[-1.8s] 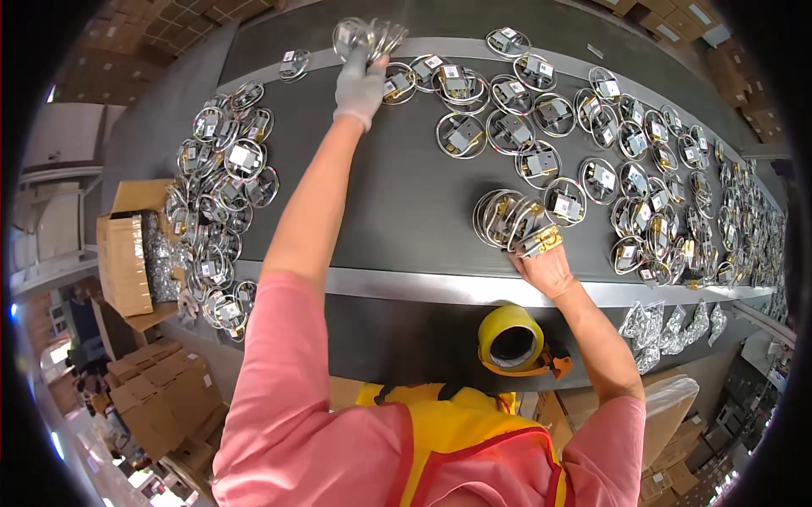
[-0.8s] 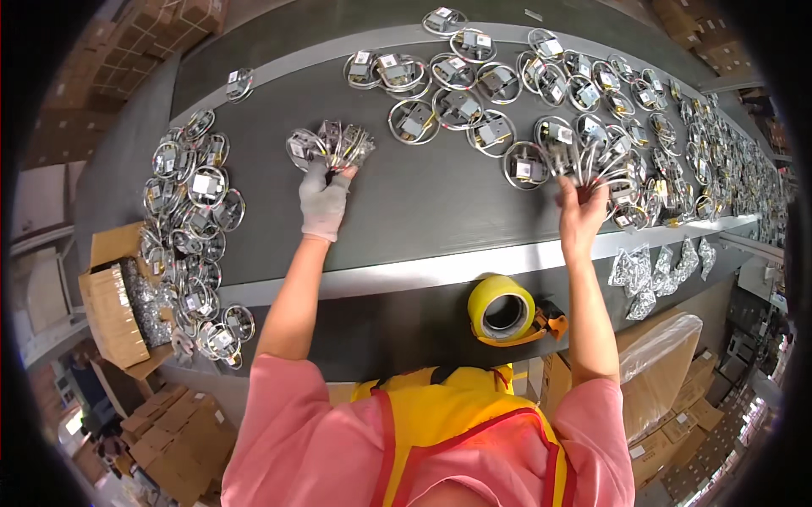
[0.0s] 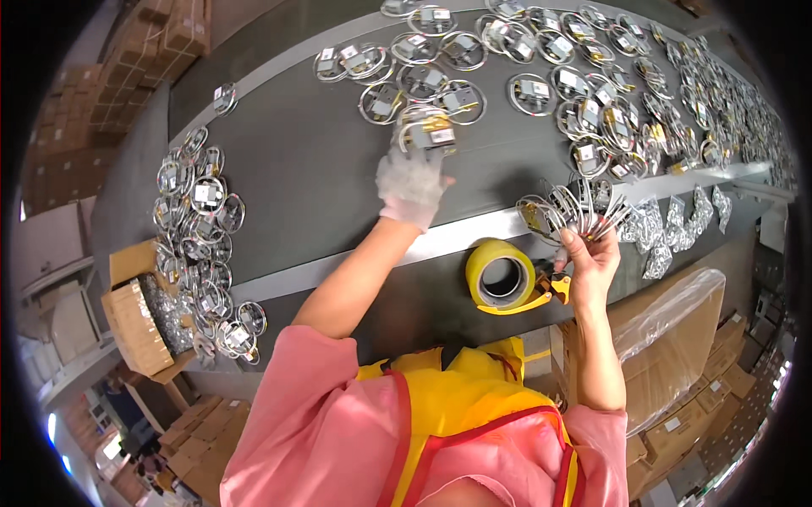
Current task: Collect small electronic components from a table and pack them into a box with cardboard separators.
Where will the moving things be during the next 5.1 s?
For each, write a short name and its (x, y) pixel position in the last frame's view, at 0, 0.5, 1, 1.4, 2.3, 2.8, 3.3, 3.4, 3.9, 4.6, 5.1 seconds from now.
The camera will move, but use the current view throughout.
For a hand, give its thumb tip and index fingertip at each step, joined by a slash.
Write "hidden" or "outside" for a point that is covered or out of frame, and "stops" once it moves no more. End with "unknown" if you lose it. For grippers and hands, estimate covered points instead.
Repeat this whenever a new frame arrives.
bunch of coiled metal components: (425, 131) (384, 153) (673, 327) (651, 281) (640, 279) (647, 280) (648, 282) (644, 277) (643, 275) (642, 274) (642, 268)
bunch of coiled metal components: (574, 212) (695, 340) (645, 351) (655, 334) (645, 331) (646, 330) (648, 329) (648, 328) (652, 326) (645, 328) (660, 321)
left hand: (438, 172)/(428, 151) (396, 159)/(386, 146) (661, 337)/(668, 324) (647, 293)/(646, 283) (643, 266)/(640, 258) (637, 274)/(649, 266) (643, 279)/(645, 274) (640, 271)/(640, 264) (641, 271)/(641, 267) (648, 265)/(636, 257) (637, 271)/(640, 261)
right hand: (568, 229)/(580, 225) (688, 346)/(691, 345) (645, 333)/(644, 338) (648, 318)/(646, 323) (639, 338)/(634, 340) (636, 339)/(639, 342) (641, 341)/(644, 346) (639, 340)/(645, 345) (642, 317)/(645, 317) (638, 332)/(635, 331) (636, 306)/(648, 305)

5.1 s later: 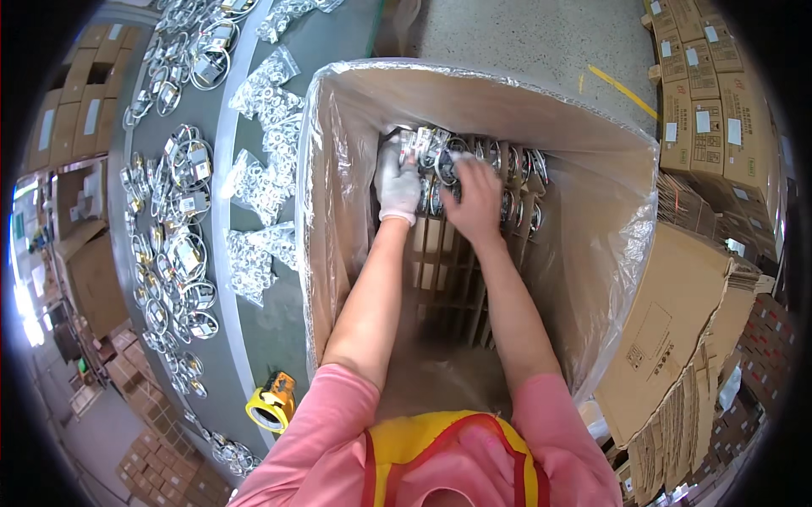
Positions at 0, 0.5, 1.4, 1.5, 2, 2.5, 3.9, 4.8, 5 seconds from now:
left hand: (414, 160)/(405, 146) (416, 156)/(407, 152) (404, 156)/(400, 155) (408, 157)/(403, 148) (409, 168)/(406, 144) (428, 161)/(424, 138) (426, 154)/(415, 146) (419, 143)/(418, 123) (502, 217)/(500, 198)
right hand: (465, 182)/(475, 158) (448, 176)/(471, 153) (461, 175)/(465, 170) (457, 175)/(460, 169) (449, 155)/(471, 136) (462, 163)/(469, 149) (460, 159)/(467, 143) (525, 165)/(529, 157) (539, 167)/(562, 153)

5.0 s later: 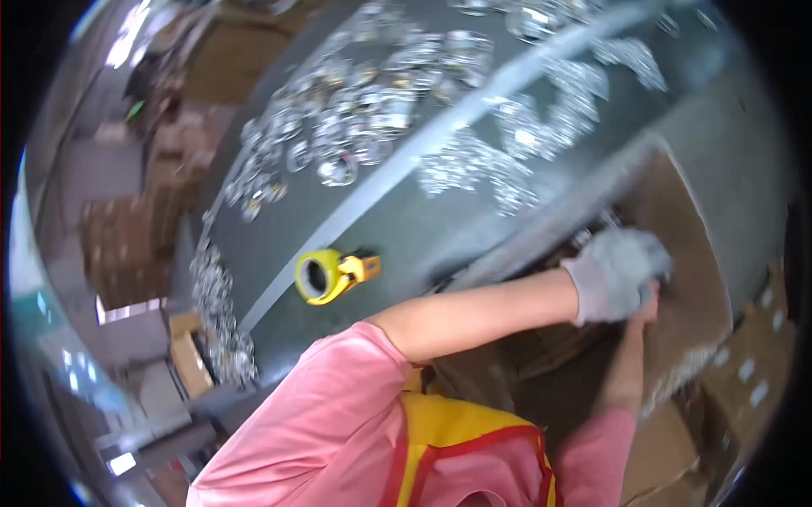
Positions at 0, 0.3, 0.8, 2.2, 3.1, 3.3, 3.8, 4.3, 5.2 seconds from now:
bunch of coiled metal components: hidden hidden hidden hidden (238, 223) (246, 213) (241, 209) (241, 207) (241, 174)
coiled metal component: hidden hidden (268, 169) (205, 266) (207, 276) stops
left hand: (647, 283)/(653, 273) (439, 236)/(440, 225) (300, 190)/(292, 174) (246, 273)/(241, 275) (247, 243)/(232, 245) (244, 244)/(237, 244) (218, 255)/(213, 258) (233, 244)/(228, 244) (236, 240)/(234, 240)
right hand: (631, 282)/(651, 286) (645, 273)/(657, 276) (685, 240)/(694, 236) (265, 200)/(259, 191) (241, 228)/(231, 216) (242, 223)/(244, 206) (252, 220)/(246, 218) (252, 216)/(245, 215) (252, 188)/(250, 188)

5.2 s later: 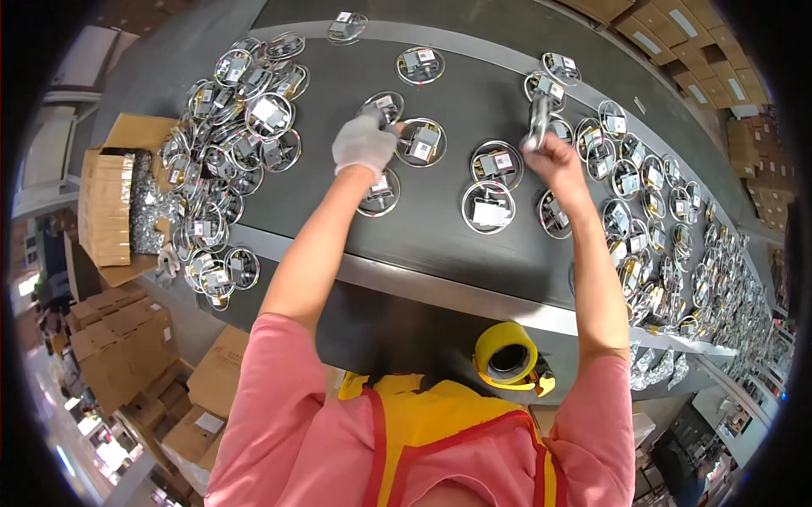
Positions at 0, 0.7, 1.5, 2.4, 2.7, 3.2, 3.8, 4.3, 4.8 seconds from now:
bunch of coiled metal components: (382, 109) (354, 125) (379, 157) (449, 122) (395, 32) (420, 56) (462, 155) (607, 458) (556, 394)
bunch of coiled metal components: (538, 123) (502, 216) (587, 219) (554, 73) (549, 79) (574, 49) (675, 319) (582, 467) (539, 444)
coiled metal component: (377, 191) (377, 191) (416, 171) hidden hidden hidden hidden hidden hidden
coiled metal component: (420, 142) (363, 130) hidden hidden hidden hidden hidden hidden hidden
coiled metal component: (487, 207) (487, 207) (568, 218) hidden hidden hidden hidden hidden hidden
coiled metal component: (496, 165) (496, 165) (496, 165) (473, 134) hidden hidden hidden hidden hidden
left hand: (392, 125)/(382, 115) (353, 152)/(352, 140) (391, 171)/(384, 170) (443, 132)/(440, 127) (415, 63)/(410, 54) (415, 91)/(425, 78) (458, 172)/(460, 138) (597, 459)/(613, 450) (555, 402)/(559, 391)
right hand: (527, 153)/(525, 148) (499, 240)/(501, 236) (555, 227)/(559, 228) (524, 101)/(533, 91) (531, 104)/(542, 103) (551, 81)/(564, 63) (661, 327)/(669, 319) (579, 456)/(576, 458) (532, 421)/(526, 425)

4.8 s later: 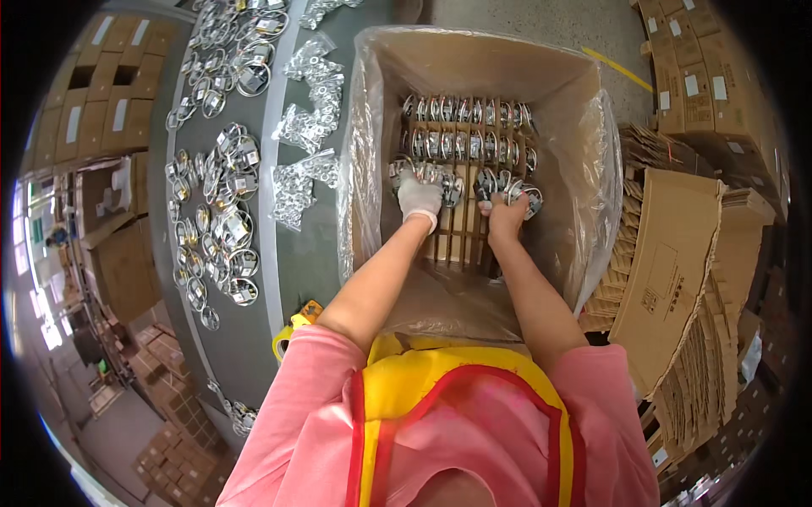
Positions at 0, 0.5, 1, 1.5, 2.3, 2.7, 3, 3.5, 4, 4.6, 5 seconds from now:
bunch of coiled metal components: (425, 180) (432, 183) (441, 180) (437, 180) (431, 181) (429, 183) (426, 178) (428, 167) (425, 179) stops
left hand: (437, 177)/(424, 172) (411, 185)/(408, 179) (451, 199)/(449, 178) (452, 197)/(441, 182) (440, 189)/(435, 181) (433, 179)/(428, 174) (425, 184)/(420, 168) (429, 165)/(422, 155) (416, 174)/(411, 164) (423, 174)/(420, 162) (445, 181)/(430, 160)
right hand: (489, 191)/(509, 188) (518, 197)/(527, 190) (519, 203)/(538, 191) (493, 204)/(502, 182) (527, 193)/(533, 195) (482, 196)/(492, 180) (450, 200)/(465, 172) (468, 194)/(476, 175) (465, 160)/(469, 147) (475, 169)/(470, 167) (467, 168)/(464, 158)

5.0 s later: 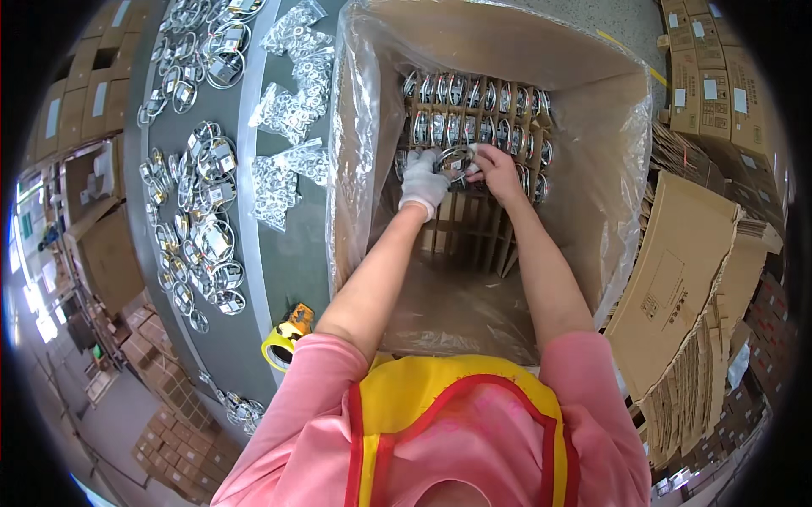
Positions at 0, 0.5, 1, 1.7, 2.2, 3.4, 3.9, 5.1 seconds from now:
bunch of coiled metal components: (429, 165) (433, 171) (436, 165) (464, 162) hidden hidden hidden hidden
bunch of coiled metal components: hidden hidden hidden (222, 315) (225, 324) (247, 365) (241, 377) (225, 372)
coiled metal component: hidden hidden hidden hidden hidden (254, 347) (241, 352) (199, 303)
left hand: (449, 172)/(432, 148) (448, 175)/(446, 167) (441, 166)/(436, 168) (427, 325)/(421, 309) (235, 307)/(227, 310) (248, 359)/(249, 355) (248, 370)/(250, 368) (235, 356)/(235, 354)
right hand: (473, 158)/(470, 147) (471, 163)/(476, 166) (464, 173)/(470, 166) (519, 162)/(529, 160) (256, 231)/(257, 215) (223, 267)/(221, 259) (251, 346)/(239, 346) (204, 307)/(200, 296)

